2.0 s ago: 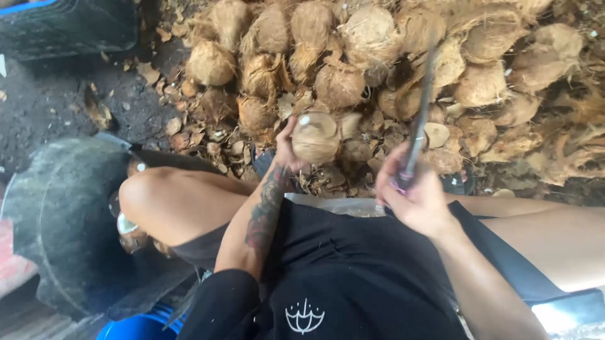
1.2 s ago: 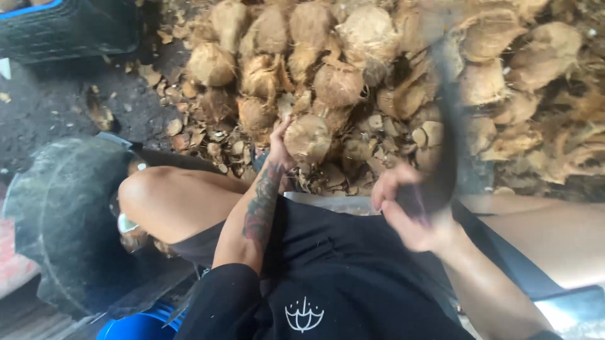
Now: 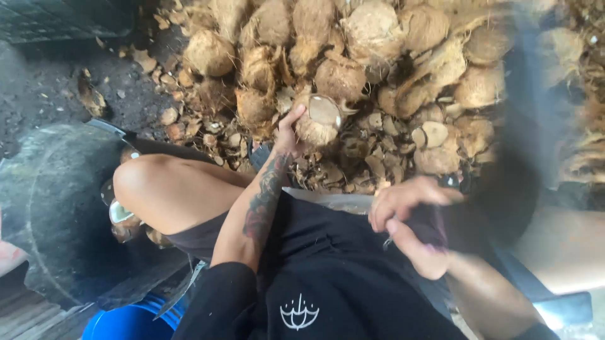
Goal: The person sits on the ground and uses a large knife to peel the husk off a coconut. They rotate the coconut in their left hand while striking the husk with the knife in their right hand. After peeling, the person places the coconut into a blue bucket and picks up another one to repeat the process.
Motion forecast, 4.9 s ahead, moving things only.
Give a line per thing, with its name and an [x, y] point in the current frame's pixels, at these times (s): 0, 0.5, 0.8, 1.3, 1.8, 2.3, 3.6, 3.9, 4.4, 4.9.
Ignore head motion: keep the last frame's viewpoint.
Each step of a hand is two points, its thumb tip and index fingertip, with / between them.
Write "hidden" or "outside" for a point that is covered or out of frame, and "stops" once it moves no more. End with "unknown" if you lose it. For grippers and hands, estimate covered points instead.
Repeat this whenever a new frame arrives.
coconut with white-flecked kernel: [317, 120] [311, 115] [307, 122] [308, 107] [317, 124] [312, 120] [315, 119] [317, 122] [313, 128] [318, 125]
large curved knife: [506, 179] [375, 136] [495, 263] [404, 125] [340, 154] [441, 174] [453, 255] [374, 160] [360, 177] [354, 175]
left hand: [303, 108]/[317, 103] [284, 95]/[321, 112] [281, 104]/[302, 101] [267, 95]/[301, 90] [300, 112]/[313, 107] [300, 93]/[311, 93] [299, 101]/[312, 105] [292, 104]/[309, 99] [292, 100]/[314, 101] [300, 96]/[314, 102]
right hand: [385, 216]/[388, 238] [357, 196]/[359, 200] [386, 197]/[387, 189] [372, 191]/[378, 188] [345, 192]/[345, 196] [370, 234]/[381, 235] [357, 193]/[364, 184] [366, 183]/[367, 195] [359, 194]/[361, 209] [350, 196]/[356, 197]

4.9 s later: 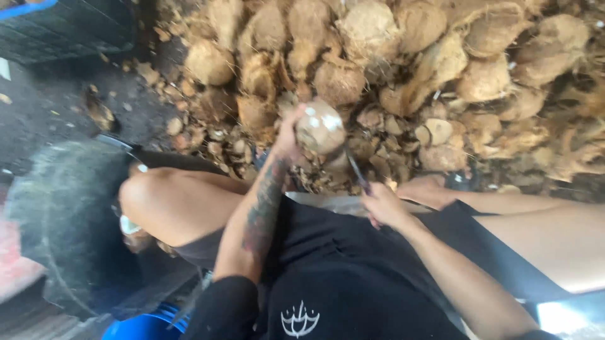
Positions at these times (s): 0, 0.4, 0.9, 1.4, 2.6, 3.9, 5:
large curved knife: [359, 176] [509, 196] [371, 156] [368, 171] [374, 185] [418, 223] [496, 249]
left hand: [300, 101]/[315, 105] [313, 113]/[324, 121] [315, 112]/[322, 106] [310, 107]/[322, 113] [301, 100]/[318, 104] [303, 114]/[316, 117] [299, 109]/[317, 114]
right hand: [356, 197]/[362, 198] [389, 203]/[396, 212] [361, 206]/[365, 199] [365, 195]/[365, 202] [364, 194]/[368, 201] [372, 189]/[375, 191] [380, 200]/[387, 210]

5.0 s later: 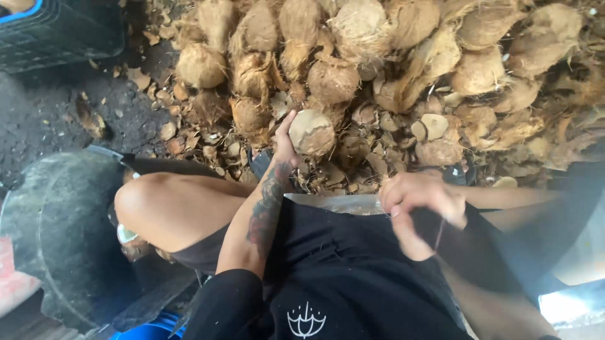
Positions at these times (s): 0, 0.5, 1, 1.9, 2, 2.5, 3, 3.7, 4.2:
coconut with white-flecked kernel: [312, 133] [313, 131] [316, 140] [317, 126] [322, 132] [314, 120] [318, 129] [312, 118] [311, 124]
large curved knife: [501, 246] [409, 121] [351, 165] [384, 145] [409, 134] [385, 149] [378, 165] [387, 147] [365, 168]
left hand: [296, 108]/[314, 111] [289, 106]/[319, 105] [313, 116]/[319, 115] [300, 107]/[316, 107] [304, 108]/[315, 109] [292, 104]/[309, 102] [302, 102]/[315, 108] [288, 100]/[311, 99] [292, 104]/[305, 98]
right hand: [381, 198]/[389, 209] [382, 170]/[383, 183] [361, 198]/[367, 194] [371, 180]/[373, 200] [381, 177]/[384, 197] [370, 178]/[375, 203] [368, 194]/[370, 195] [372, 174]/[377, 203] [363, 183]/[366, 201]

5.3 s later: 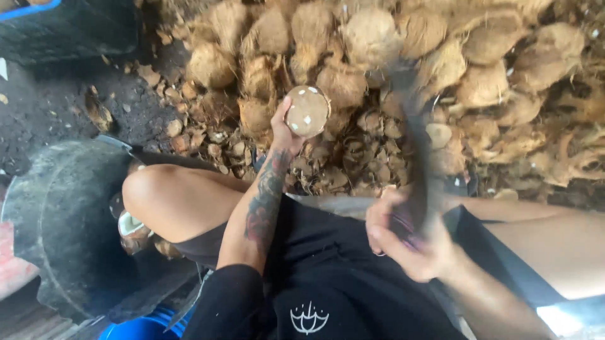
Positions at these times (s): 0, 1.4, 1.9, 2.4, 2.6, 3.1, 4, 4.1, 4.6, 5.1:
coconut with white-flecked kernel: [306, 111] [314, 125] [311, 131] [313, 129] [321, 134] [313, 140] [318, 136] [316, 130] [327, 132] [324, 135]
large curved knife: [416, 156] [379, 174] [338, 162] [341, 156] [357, 161] [338, 164] [351, 160] [335, 161] [393, 140] [339, 180]
left hand: [287, 102]/[307, 98] [311, 115]/[310, 103] [301, 111]/[313, 113] [299, 109]/[315, 112] [300, 116]/[319, 119] [305, 115]/[321, 123] [304, 111]/[319, 115] [306, 109]/[320, 113] [304, 103]/[333, 99] [306, 112]/[328, 115]
right hand: [367, 226]/[383, 236] [368, 232]/[375, 232] [344, 196]/[348, 183] [352, 192]/[354, 182] [357, 193]/[361, 198] [351, 198]/[353, 191] [356, 191]/[356, 183] [355, 192]/[354, 174] [376, 171]/[375, 170] [364, 208]/[371, 189]

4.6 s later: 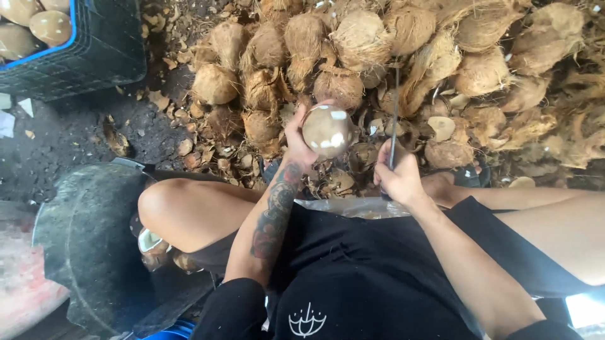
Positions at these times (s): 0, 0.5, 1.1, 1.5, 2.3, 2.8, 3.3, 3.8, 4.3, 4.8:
coconut with white-flecked kernel: [327, 130] [325, 134] [333, 140] [335, 134] [335, 133] [331, 140] [327, 143] [332, 143] [327, 140] [324, 146]
large curved knife: [393, 132] [342, 177] [362, 161] [354, 154] [353, 168] [347, 181] [341, 164] [354, 150] [366, 143] [367, 151]
left hand: [302, 105]/[330, 98] [306, 113]/[327, 114] [322, 115]/[334, 121] [324, 114]/[334, 119] [324, 109]/[337, 113] [317, 117]/[333, 119] [314, 121]/[332, 124] [320, 121]/[329, 120] [315, 118]/[330, 115] [305, 120]/[332, 113]
right hand: [379, 165]/[378, 164] [370, 202]/[376, 183] [380, 182]/[381, 175] [375, 176]/[376, 172] [373, 189]/[371, 173] [361, 197]/[366, 179] [359, 193]/[361, 181] [362, 178]/[364, 176] [367, 169]/[372, 172] [372, 172]/[376, 174]

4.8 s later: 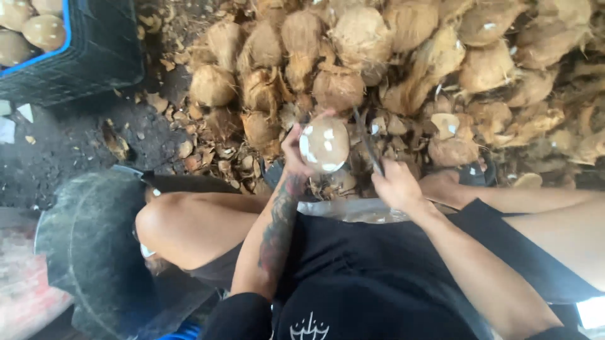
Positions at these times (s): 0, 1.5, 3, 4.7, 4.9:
coconut with white-flecked kernel: [324, 144] [320, 140] [104, 236] hidden hidden
large curved knife: [369, 146] [367, 130] [372, 160] stops
left hand: [304, 118]/[332, 109] [309, 123]/[320, 122] [77, 279]/[97, 251] [212, 91]/[215, 82] [248, 91]/[226, 78]
right hand: [375, 169]/[378, 170] [386, 156]/[386, 140] [123, 258]/[125, 234] [353, 67]/[337, 79] [399, 140]/[401, 142]

